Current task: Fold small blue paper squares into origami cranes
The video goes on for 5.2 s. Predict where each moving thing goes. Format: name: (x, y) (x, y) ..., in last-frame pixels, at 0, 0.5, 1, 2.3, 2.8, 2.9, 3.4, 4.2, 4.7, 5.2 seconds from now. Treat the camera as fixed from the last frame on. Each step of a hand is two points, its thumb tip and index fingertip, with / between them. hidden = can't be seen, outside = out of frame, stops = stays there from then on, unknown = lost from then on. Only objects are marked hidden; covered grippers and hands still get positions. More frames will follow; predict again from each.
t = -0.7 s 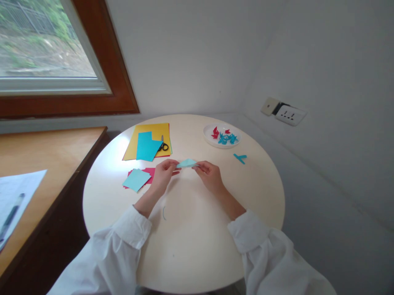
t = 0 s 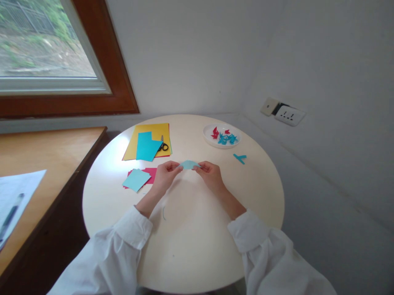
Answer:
left hand: (184, 168)/(181, 168) (184, 170)/(181, 164) (187, 173)/(185, 173) (186, 175)/(185, 176) (188, 173)/(185, 174) (187, 173)/(186, 173) (186, 174)/(187, 174) (187, 173)/(187, 175) (188, 173)/(187, 177) (188, 173)/(185, 178)

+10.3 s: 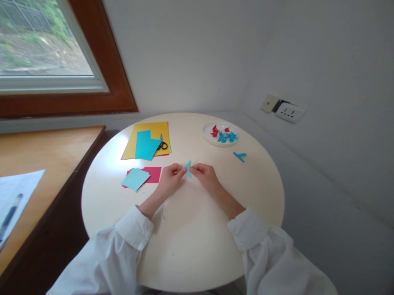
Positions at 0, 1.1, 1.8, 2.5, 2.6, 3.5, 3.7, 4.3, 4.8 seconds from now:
left hand: (188, 169)/(185, 174) (188, 169)/(187, 173) (185, 169)/(184, 172) (187, 168)/(186, 172) (187, 168)/(186, 171) (185, 167)/(183, 167) (185, 166)/(182, 165) (182, 165)/(182, 164) (187, 167)/(186, 162)
right hand: (189, 169)/(190, 172) (193, 165)/(193, 168) (191, 168)/(192, 170) (195, 164)/(193, 169) (195, 164)/(194, 170) (194, 164)/(196, 172) (195, 164)/(196, 172) stops

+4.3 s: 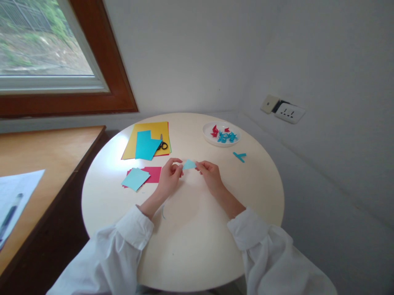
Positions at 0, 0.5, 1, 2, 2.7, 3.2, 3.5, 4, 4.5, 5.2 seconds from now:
right hand: (195, 163)/(196, 169) (197, 163)/(198, 170) (195, 163)/(197, 170) (191, 169)/(191, 165) (194, 168)/(193, 166) (193, 169)/(192, 167) (192, 168)/(191, 166) (193, 166)/(194, 166) stops

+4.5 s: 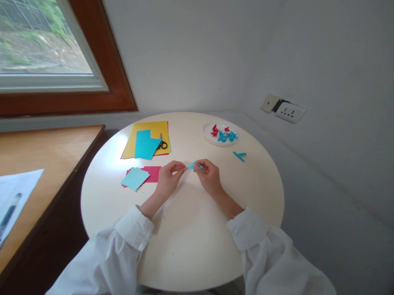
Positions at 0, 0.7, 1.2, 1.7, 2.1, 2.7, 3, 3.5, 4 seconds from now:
left hand: (187, 168)/(185, 168) (186, 169)/(186, 168) (187, 170)/(187, 169) (188, 171)/(186, 169) (188, 169)/(186, 169) (187, 170)/(186, 169) (187, 172)/(187, 170) (189, 169)/(189, 168) (190, 170)/(192, 176)

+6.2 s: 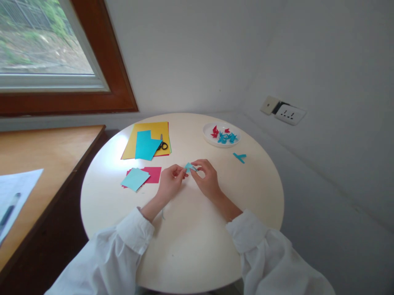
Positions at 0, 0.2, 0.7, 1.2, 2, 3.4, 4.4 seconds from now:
left hand: (187, 169)/(185, 174) (186, 167)/(185, 172) (187, 170)/(183, 170) (185, 169)/(185, 166) (185, 169)/(185, 168) (184, 169)/(181, 168) (183, 168)/(184, 162)

